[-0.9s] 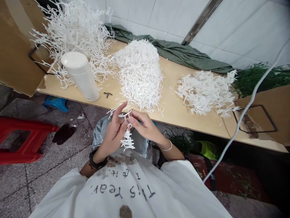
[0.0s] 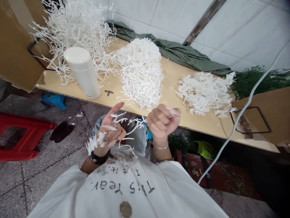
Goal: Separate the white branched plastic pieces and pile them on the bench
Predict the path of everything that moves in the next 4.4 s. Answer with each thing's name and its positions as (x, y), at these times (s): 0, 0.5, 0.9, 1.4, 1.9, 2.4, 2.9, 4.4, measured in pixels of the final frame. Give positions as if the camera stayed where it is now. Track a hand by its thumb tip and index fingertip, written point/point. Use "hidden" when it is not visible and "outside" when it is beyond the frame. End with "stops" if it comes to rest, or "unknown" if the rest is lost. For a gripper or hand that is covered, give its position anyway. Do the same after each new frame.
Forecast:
white branched plastic piece: (109, 132) (118, 131) (122, 130) (127, 141) (116, 132) (120, 131) (105, 128) (122, 124)
left hand: (116, 127)/(127, 106) (120, 118)/(115, 99) (128, 124)/(125, 103) (135, 130)/(141, 109) (116, 122)/(112, 99) (126, 121)/(125, 102) (104, 116)/(105, 103) (135, 125)/(130, 127)
right hand: (170, 114)/(166, 123) (142, 94)/(142, 94) (127, 124)/(136, 131) (164, 104)/(154, 121) (165, 79)/(165, 74) (133, 121)/(137, 135) (189, 77)/(181, 81) (127, 134)/(129, 118)

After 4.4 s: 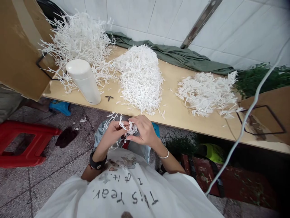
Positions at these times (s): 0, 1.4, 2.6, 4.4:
white branched plastic piece: (121, 128) (120, 122) (121, 120) (116, 130)
left hand: (134, 129)/(130, 131) (126, 119)/(125, 127) (128, 118)/(128, 119) (107, 126)/(106, 137)
right hand: (126, 138)/(128, 122) (143, 105)/(142, 98) (151, 99)/(145, 95) (205, 71)/(194, 90)

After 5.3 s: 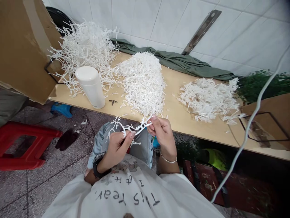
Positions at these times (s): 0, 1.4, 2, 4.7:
white branched plastic piece: (129, 130) (132, 145) (110, 157) hidden
left hand: (132, 134)/(122, 145) (128, 144)/(117, 157) (87, 103)/(91, 116) (82, 51)/(71, 56)
right hand: (149, 118)/(152, 132) (228, 104)/(212, 131) (148, 112)/(146, 106) (167, 133)/(165, 132)

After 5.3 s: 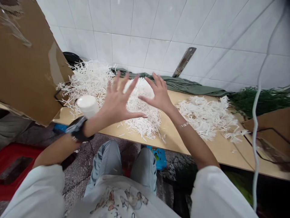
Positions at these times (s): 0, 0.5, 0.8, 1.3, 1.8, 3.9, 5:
dense pile of small white plastic sprigs: (142, 108) (140, 107) (140, 107) (140, 108) (142, 107) (143, 100) (143, 100)
left hand: (146, 116)/(137, 75) (144, 107)/(141, 85) (144, 108)/(141, 87) (146, 101)/(141, 86) (137, 139)/(128, 112) (102, 95)/(100, 90) (123, 119)/(122, 114)
right hand: (139, 98)/(146, 78) (137, 96)/(142, 87) (138, 98)/(142, 88) (138, 95)/(143, 87) (151, 138)/(162, 117) (112, 118)/(109, 112) (127, 114)/(123, 113)

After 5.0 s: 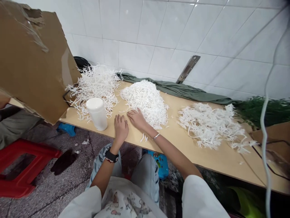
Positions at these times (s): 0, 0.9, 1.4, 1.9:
left hand: (125, 121)/(125, 117) (115, 124)/(108, 116) (116, 122)/(111, 114) (118, 126)/(112, 118)

